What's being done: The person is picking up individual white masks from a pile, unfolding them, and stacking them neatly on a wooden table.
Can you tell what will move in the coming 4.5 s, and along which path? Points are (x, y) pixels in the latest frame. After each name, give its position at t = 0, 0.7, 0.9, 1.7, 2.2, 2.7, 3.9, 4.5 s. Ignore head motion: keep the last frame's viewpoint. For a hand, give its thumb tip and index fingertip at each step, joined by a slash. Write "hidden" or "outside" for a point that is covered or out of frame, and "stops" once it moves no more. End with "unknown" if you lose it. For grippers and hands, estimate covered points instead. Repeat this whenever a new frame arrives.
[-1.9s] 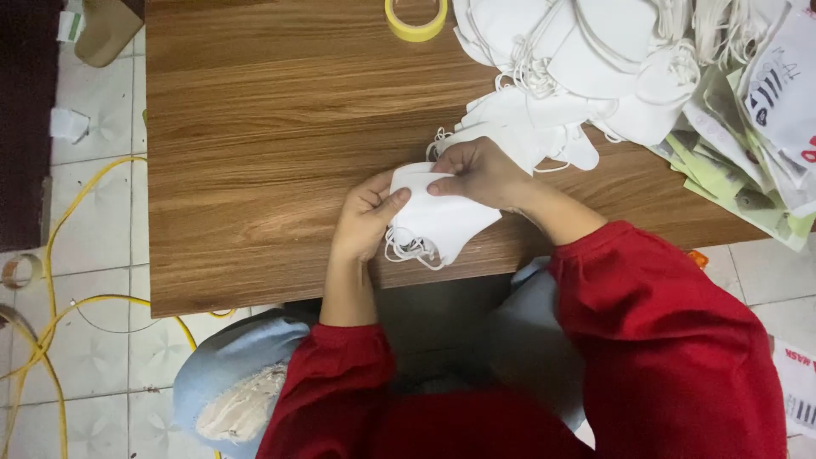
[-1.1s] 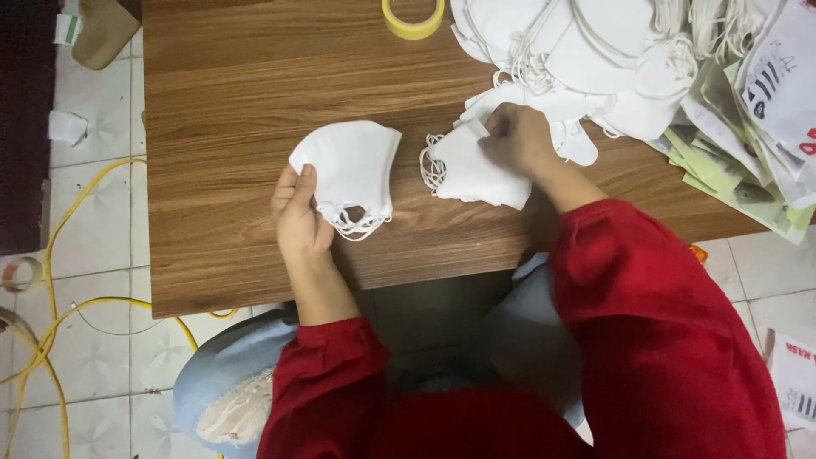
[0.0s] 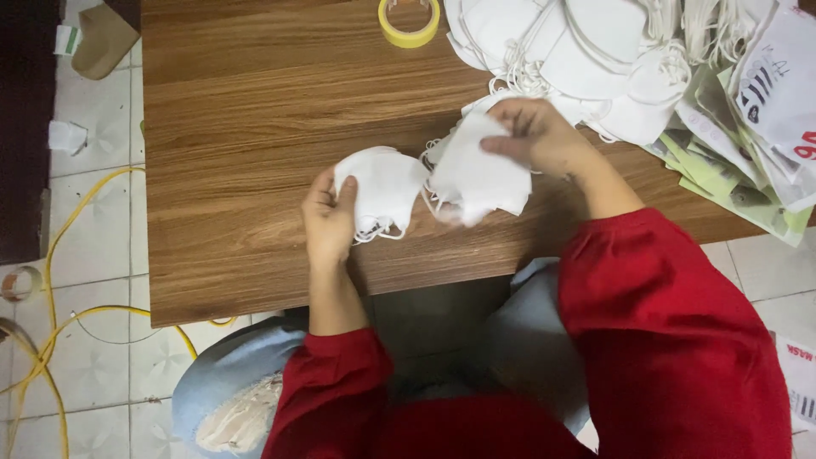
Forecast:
stack of white masks: (381, 189) (431, 220) (431, 217) (379, 181) (340, 169) (427, 211) (367, 181) (380, 187)
white mask: (477, 166) (446, 217) (445, 217) hidden hidden hidden hidden hidden
white mask: hidden hidden hidden (479, 171) (469, 163) (448, 219) hidden hidden
left hand: (350, 180)/(346, 164) (407, 199)/(405, 177) (415, 200)/(408, 178) (359, 185)/(344, 160) (342, 175)/(334, 159) (418, 197)/(415, 189) (338, 176)/(339, 172) (345, 177)/(348, 174)
right hand: (486, 146)/(483, 131) (427, 197)/(430, 186) (425, 198)/(428, 186) (496, 162)/(495, 138) (484, 135)/(480, 125) (438, 191)/(437, 181) (504, 152)/(504, 124) (499, 160)/(508, 124)

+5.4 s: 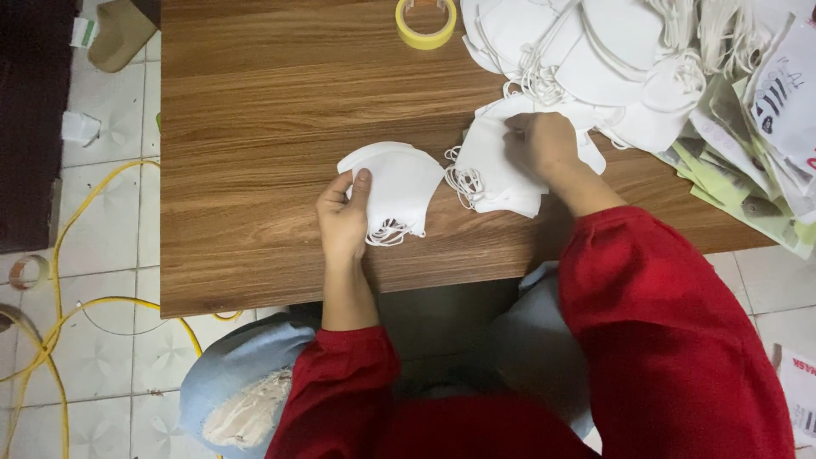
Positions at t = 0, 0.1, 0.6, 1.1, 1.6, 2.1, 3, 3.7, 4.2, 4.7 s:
stack of white masks: (394, 187) (395, 187) (397, 188) (434, 208) (420, 196) (405, 194) (410, 198) (397, 184) stops
white mask: (495, 163) (495, 163) (474, 186) (449, 207) hidden hidden hidden hidden hidden hidden
white mask: hidden hidden hidden hidden hidden (491, 164) (453, 204) hidden hidden hidden
white mask: hidden hidden hidden hidden hidden hidden hidden (495, 170) (494, 171) (482, 184)
left hand: (363, 172)/(367, 170) (363, 173)/(367, 169) (383, 174)/(385, 170) (413, 185)/(419, 184) (396, 182)/(399, 177) (380, 179)/(383, 175) (410, 181)/(417, 172) (354, 172)/(359, 165) (361, 174)/(365, 165) (370, 173)/(373, 163)
right hand: (516, 139)/(509, 126) (514, 138)/(509, 126) (479, 155)/(477, 149) (453, 178)/(453, 171) (474, 147)/(469, 139) (504, 155)/(503, 119) (449, 185)/(455, 176) (498, 161)/(503, 123) (502, 161)/(504, 128) (480, 163)/(482, 147)

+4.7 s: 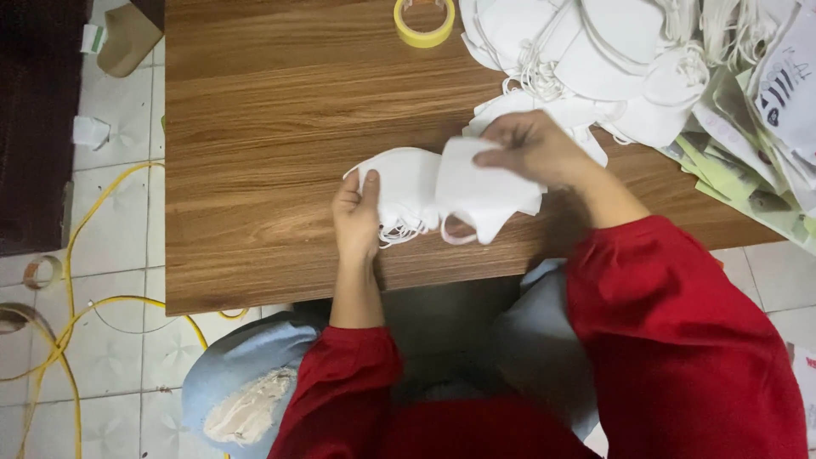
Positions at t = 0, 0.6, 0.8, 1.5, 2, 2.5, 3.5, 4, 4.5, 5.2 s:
stack of white masks: (402, 190) (414, 199) (414, 199) (404, 188) (405, 195) (416, 202) (399, 194) (401, 195) (410, 197) (432, 198)
white mask: (482, 186) (455, 208) (446, 201) hidden hidden hidden hidden hidden hidden hidden
white mask: hidden hidden hidden (498, 170) (473, 202) (459, 211) hidden hidden hidden hidden
white mask: hidden hidden hidden hidden hidden hidden (498, 174) (480, 195) (418, 200) hidden
white mask: hidden hidden hidden hidden hidden hidden hidden hidden (509, 182) (510, 157)
left hand: (369, 176)/(373, 166) (415, 182)/(419, 170) (408, 183)/(412, 171) (368, 174)/(369, 166) (403, 179)/(405, 163) (422, 187)/(423, 173) (369, 180)/(343, 150) (388, 182)/(393, 172) (382, 178)/(386, 177) (409, 183)/(410, 183)
right hand: (479, 164)/(481, 149) (441, 189)/(447, 178) (450, 172)/(449, 169) (507, 149)/(503, 123) (463, 181)/(467, 169) (446, 194)/(454, 180) (503, 165)/(516, 143) (470, 177)/(470, 154) (477, 139)/(479, 120) (518, 146)/(518, 123)

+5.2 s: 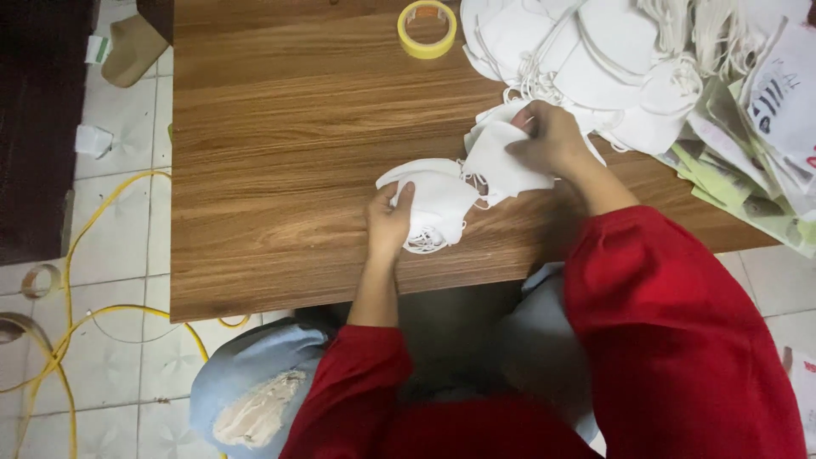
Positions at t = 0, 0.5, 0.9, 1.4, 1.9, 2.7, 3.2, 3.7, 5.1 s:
stack of white masks: (431, 201) (424, 198) (428, 206) (429, 207) (418, 198) (431, 205) (351, 180) (382, 185) (377, 180)
white mask: (506, 162) (509, 184) (461, 213) (448, 219) (480, 220) (449, 209) hidden hidden hidden
white mask: hidden hidden hidden hidden hidden hidden (497, 151) (499, 150) (484, 137)
left hand: (409, 187)/(410, 187) (389, 181)/(399, 171) (412, 188)/(428, 188) (406, 190)/(418, 189) (392, 187)/(404, 182) (423, 191)/(432, 174) (321, 179)/(326, 166) (343, 181)/(344, 173) (335, 181)/(342, 171)
right hand: (514, 151)/(514, 129) (522, 153)/(515, 120) (462, 190)/(457, 169) (451, 185)/(443, 175) (474, 191)/(471, 181) (444, 185)/(448, 175) (504, 150)/(512, 124) (502, 166)/(495, 125) (522, 123)/(525, 141)

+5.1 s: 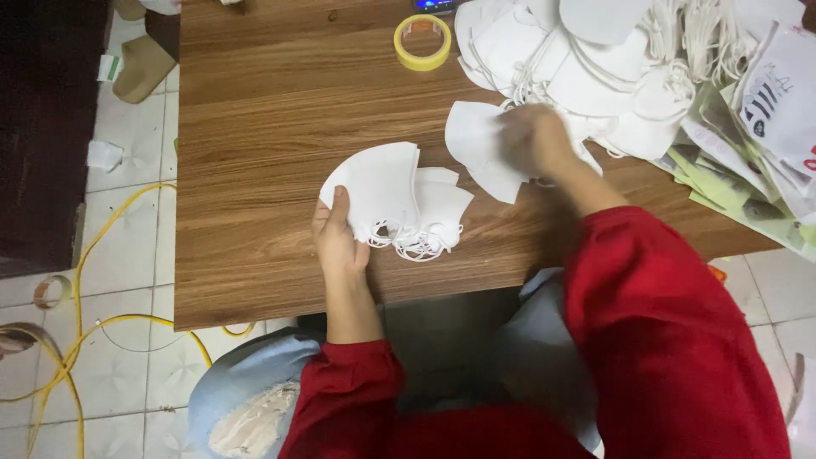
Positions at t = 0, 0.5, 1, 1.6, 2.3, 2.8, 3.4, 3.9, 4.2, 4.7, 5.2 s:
stack of white masks: (379, 190) (376, 190) (375, 188) (378, 190) (378, 191) (430, 214) (388, 195) (377, 193) (389, 191) (429, 216) (413, 207)
white mask: (485, 147) (505, 129) (702, 44) (693, 48) stops
white mask: hidden hidden (501, 165) (492, 168) (492, 148) (444, 210) (385, 190) hidden hidden hidden hidden
white mask: hidden hidden (494, 203) (494, 203) (494, 203) (494, 203) (493, 193) (482, 168) (470, 169) (433, 210) hidden
left hand: (337, 192)/(344, 182) (336, 191)/(336, 186) (336, 191)/(336, 186) (337, 190)/(338, 184) (338, 190)/(338, 184) (390, 192)/(400, 184) (347, 190)/(346, 184) (336, 191)/(335, 186) (353, 189)/(351, 178) (394, 192)/(401, 183) (385, 195)/(345, 160)
right hand: (524, 131)/(527, 149) (502, 130)/(503, 132) (619, 52)/(652, 61) (492, 183)/(475, 159) (507, 165)/(499, 149) (450, 195)/(442, 182) (502, 164)/(487, 155) (491, 188)/(498, 180) (497, 149)/(487, 138) (448, 187)/(441, 184) (519, 128)/(525, 115)

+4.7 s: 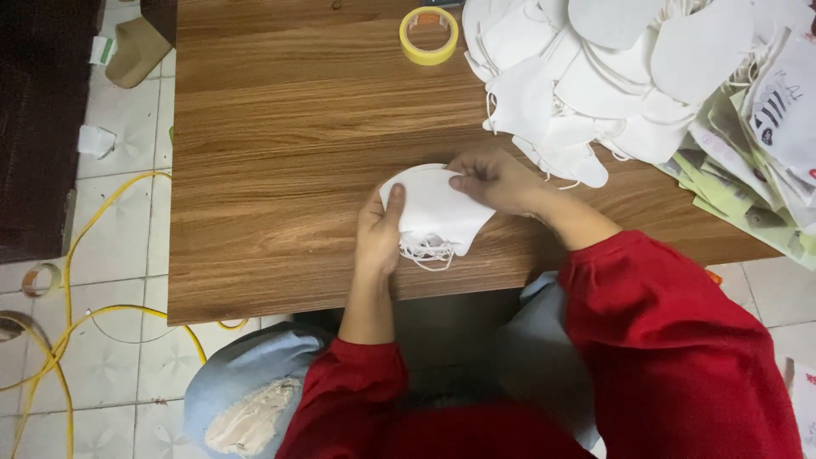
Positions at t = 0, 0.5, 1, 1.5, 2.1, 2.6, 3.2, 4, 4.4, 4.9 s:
stack of white masks: (432, 213) (417, 204) (422, 207) (429, 210) (425, 210) (431, 210) (429, 210) (425, 199) stops
white mask: (523, 98) (523, 100) (476, 137) (437, 211) hidden hidden hidden hidden hidden hidden
white mask: hidden hidden hidden (571, 137) (534, 152) (529, 151) (527, 136) (425, 191) hidden hidden
white mask: hidden hidden hidden hidden hidden hidden hidden (516, 174) (512, 165) (518, 150)
left hand: (398, 187)/(405, 179) (389, 190)/(349, 153) (385, 186)/(396, 177) (386, 189)/(394, 180) (388, 187)/(391, 194) (404, 195)/(405, 197) (391, 188)/(391, 189) (380, 185)/(385, 174) (381, 188)/(389, 185) (383, 186)/(389, 182)
right hand: (454, 184)/(446, 180) (524, 126)/(531, 112) (510, 142)/(515, 123) (476, 180)/(471, 165) (529, 178)/(537, 156) (549, 148)/(570, 120) (561, 116)/(561, 111) (490, 173)/(483, 155) (519, 169)/(530, 125) (535, 144)/(537, 112)

